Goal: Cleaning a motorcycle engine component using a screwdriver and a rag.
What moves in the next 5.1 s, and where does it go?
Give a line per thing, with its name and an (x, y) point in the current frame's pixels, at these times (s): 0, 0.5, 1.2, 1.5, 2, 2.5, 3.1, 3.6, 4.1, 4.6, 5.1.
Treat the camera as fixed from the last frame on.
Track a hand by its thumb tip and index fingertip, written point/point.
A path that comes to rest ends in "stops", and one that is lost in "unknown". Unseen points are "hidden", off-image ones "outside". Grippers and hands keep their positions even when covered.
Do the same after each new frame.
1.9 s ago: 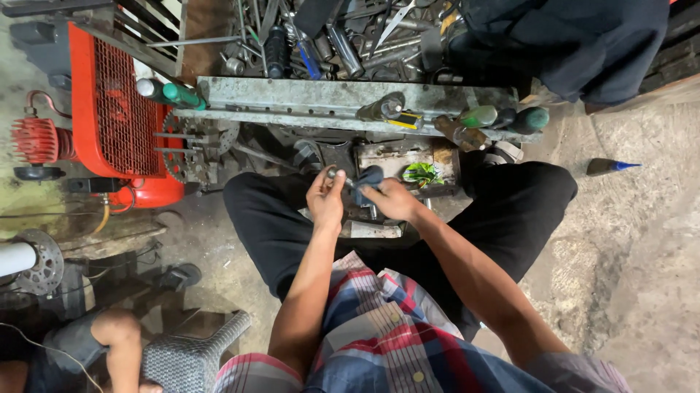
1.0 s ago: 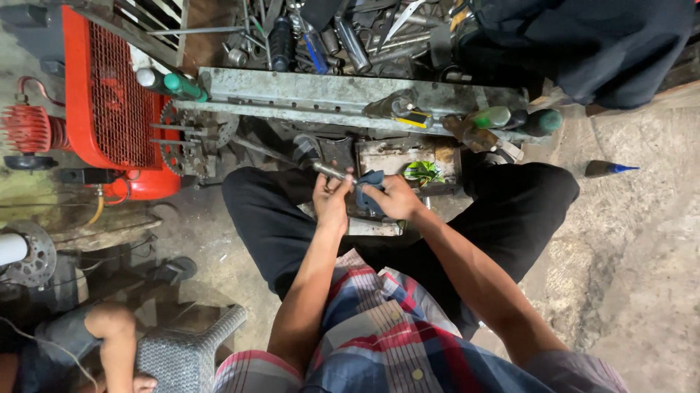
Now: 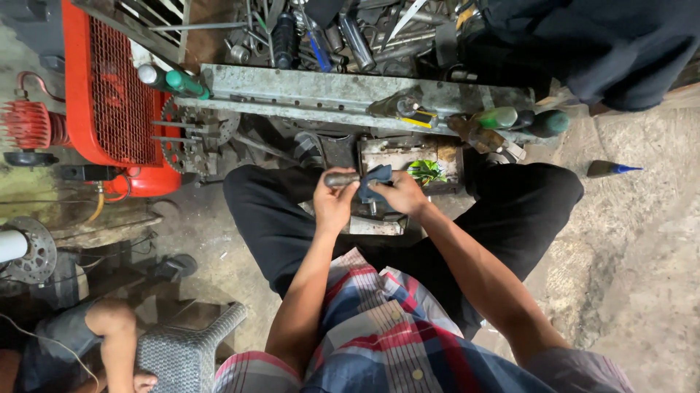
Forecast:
metal shaft component: (350, 179) (344, 175) (352, 175) (347, 179) (347, 181) (346, 187) (333, 174) (358, 195) (348, 185) (344, 185) (359, 191)
dark blue rag: (374, 183) (375, 186) (370, 207) (368, 197) (369, 201) (368, 195) (373, 176) (369, 203) (366, 190) stops
left hand: (358, 184)/(348, 172) (354, 183)/(343, 163) (356, 181)/(358, 168) (353, 180)/(342, 178) (342, 177)/(334, 165) (340, 176)/(328, 179) (306, 171)/(304, 160) (347, 190)/(349, 173) (339, 177)/(334, 163) (335, 177)/(333, 165) (351, 185)/(353, 170)
right hand: (371, 184)/(368, 182) (375, 184)/(367, 186) (371, 205)/(363, 199) (368, 200)/(367, 201) (369, 203)/(367, 203) (371, 202)/(368, 199) (374, 183)/(370, 185) (373, 208)/(361, 206) (368, 199)/(366, 193) (373, 203)/(365, 194) (372, 200)/(362, 197)

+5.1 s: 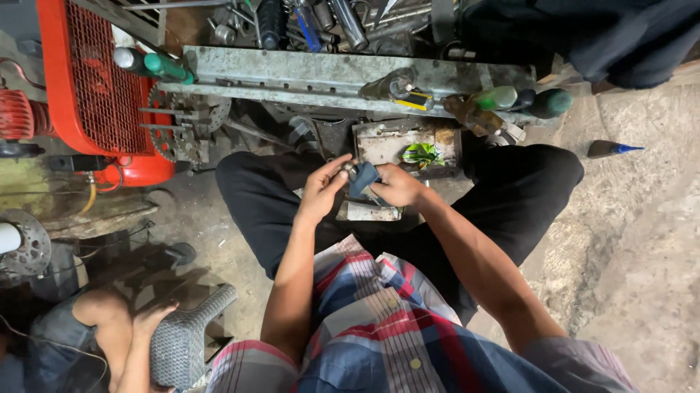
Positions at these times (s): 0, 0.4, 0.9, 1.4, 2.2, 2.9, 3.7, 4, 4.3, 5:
metal shaft component: (357, 178) (346, 172) (344, 170) (388, 160) (393, 162) (373, 144) (387, 162) (380, 152) (380, 145) (387, 155)
dark blue rag: (363, 181) (360, 180) (366, 185) (392, 162) (429, 173) (397, 168) (411, 169) (394, 184) (404, 174) (403, 182)
left hand: (348, 173)/(350, 157) (349, 166)/(343, 160) (350, 171)/(341, 171) (379, 180)/(383, 184) (391, 167)/(395, 161) (382, 152)/(386, 146) (398, 174)/(397, 160) (392, 159)/(392, 152) (387, 148)/(388, 142) (396, 164)/(393, 156)
right hand: (369, 187)/(359, 184) (365, 189)/(360, 183) (366, 191)/(354, 185) (401, 162)/(398, 163) (429, 201)/(428, 172) (399, 158)/(399, 150) (415, 168)/(417, 161) (409, 176)/(408, 162) (410, 170)/(413, 158) (406, 187)/(408, 173)

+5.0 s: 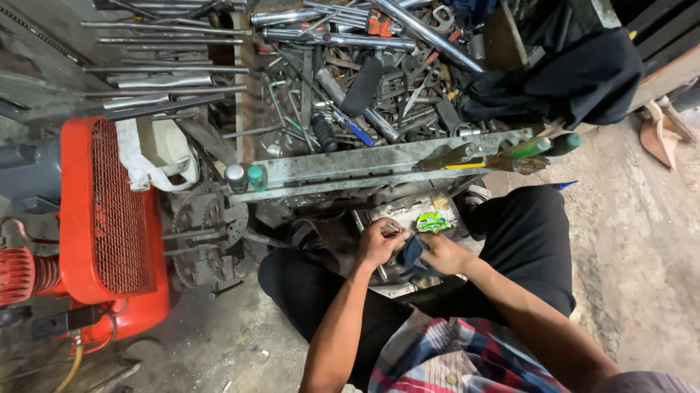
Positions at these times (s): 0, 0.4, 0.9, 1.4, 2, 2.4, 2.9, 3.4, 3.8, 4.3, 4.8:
metal shaft component: (398, 230) (399, 232) (392, 226) (389, 228) (388, 239) (392, 238) (397, 240) (389, 243) (394, 236) stops
dark blue rag: (413, 252) (411, 249) (414, 241) (412, 243) (408, 253) (409, 257) (407, 266) (397, 258) (400, 265) (396, 253) (400, 253)
left hand: (409, 235)/(403, 230) (408, 234)/(409, 228) (399, 229)/(399, 223) (397, 232)/(397, 227) (376, 228)/(384, 228) (379, 227)/(387, 227) (401, 248)/(406, 238) (395, 238)/(390, 238) (393, 235)/(399, 228) (394, 235)/(393, 232) (397, 238)/(396, 233)
right hand: (419, 255)/(413, 244) (425, 251)/(423, 243) (419, 246)/(415, 233) (419, 240)/(412, 238) (416, 252)/(404, 243) (414, 247)/(405, 238) (409, 260)/(404, 262) (405, 259)/(399, 252) (401, 254)/(393, 255) (401, 259)/(401, 256) (404, 253)/(397, 252)

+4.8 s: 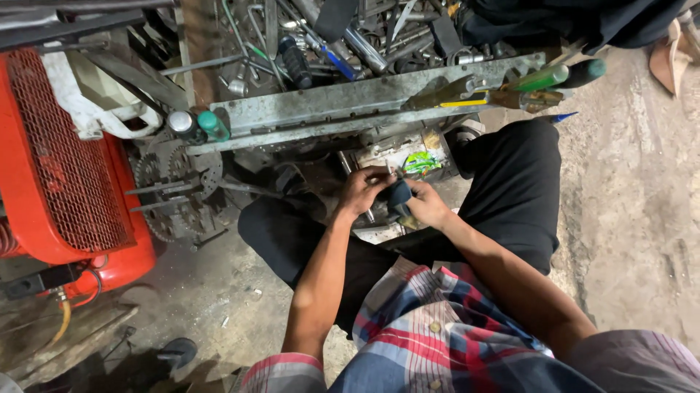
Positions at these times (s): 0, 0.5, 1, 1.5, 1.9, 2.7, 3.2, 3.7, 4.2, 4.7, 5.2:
metal shaft component: (392, 179) (382, 181) (391, 181) (391, 172) (391, 177) (393, 175) (396, 176) (392, 176) (399, 179) (410, 165) (395, 173)
dark blue rag: (395, 195) (402, 189) (411, 185) (406, 187) (406, 190) (405, 193) (404, 193) (402, 195) (402, 199) (415, 180) (401, 186)
left hand: (392, 180)/(391, 175) (393, 178)/(387, 175) (401, 189)/(400, 187) (398, 186)/(399, 181) (396, 187)/(398, 187) (392, 189)/(400, 186) (389, 183)/(402, 182) (389, 183)/(403, 188) (390, 187)/(403, 192) (393, 197)/(382, 209) (382, 173)/(392, 170)
right hand: (399, 195)/(392, 194) (413, 176)/(407, 177) (411, 183)/(408, 177) (411, 181)/(404, 176) (410, 180)/(404, 175) (409, 181)/(404, 180) (412, 185)/(405, 175) (409, 188)/(404, 177) (401, 191)/(394, 184) (419, 167)/(418, 159) (417, 175)/(410, 174)

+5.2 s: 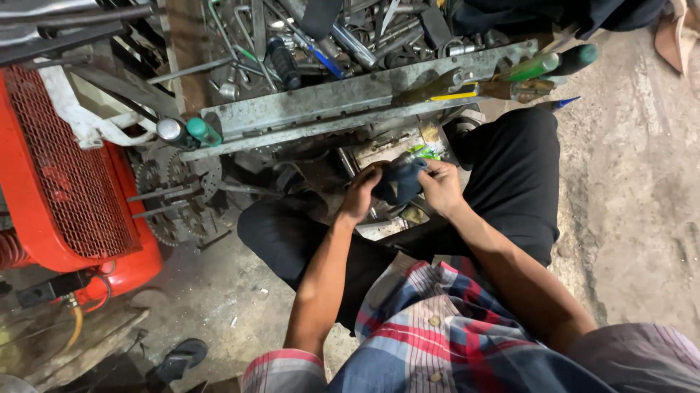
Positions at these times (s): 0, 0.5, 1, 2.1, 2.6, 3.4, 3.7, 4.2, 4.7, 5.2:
metal shaft component: (394, 169) (407, 189) (385, 183) (383, 180) (384, 170) (362, 158) (379, 161) (377, 170) (343, 169) (336, 157)
dark blue rag: (400, 182) (415, 183) (399, 205) (400, 200) (401, 195) (404, 201) (416, 185) (408, 177) (390, 183) (404, 174)
left hand: (381, 170)/(391, 167) (379, 177)/(376, 181) (391, 178)/(390, 176) (375, 161)/(373, 172) (392, 176)/(388, 171) (381, 164)/(374, 160) (372, 169)/(384, 171) (398, 181)/(388, 168) (372, 178)/(355, 175) (360, 162)/(349, 164)
right hand: (416, 170)/(409, 169) (423, 165)/(412, 169) (398, 201)/(396, 196) (396, 195)/(401, 199) (398, 195)/(400, 192) (405, 191)/(413, 189) (431, 164)/(421, 165) (411, 179)/(411, 163) (404, 193)/(411, 183) (421, 177)/(425, 169)

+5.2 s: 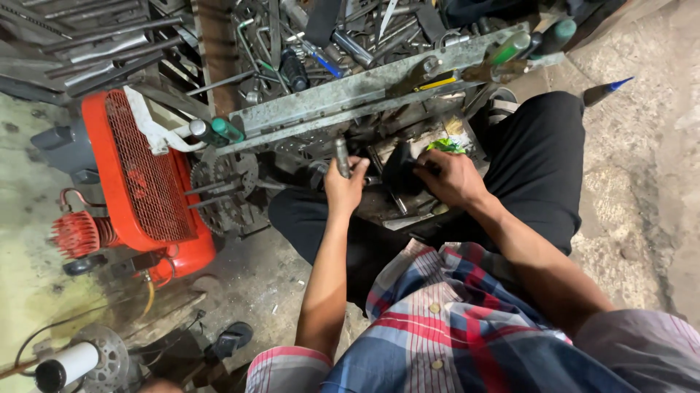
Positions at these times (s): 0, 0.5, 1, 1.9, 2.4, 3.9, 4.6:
metal shaft component: (342, 157) (399, 164) (407, 158) (401, 142) (393, 178) (380, 189) (379, 176)
dark blue rag: (401, 170) (424, 184) (424, 202) (415, 190) (423, 186) (412, 204) (410, 186)
left hand: (364, 160)/(355, 163) (415, 192)/(416, 170) (415, 181)/(415, 160) (401, 155)/(394, 130) (384, 188)/(392, 167) (371, 167)/(375, 161) (374, 172)/(375, 167)
right hand: (417, 172)/(422, 164) (431, 176)/(426, 165) (424, 204)/(414, 196) (421, 195)/(410, 187) (427, 191)/(423, 188) (418, 203)/(410, 205) (420, 204)/(410, 198)

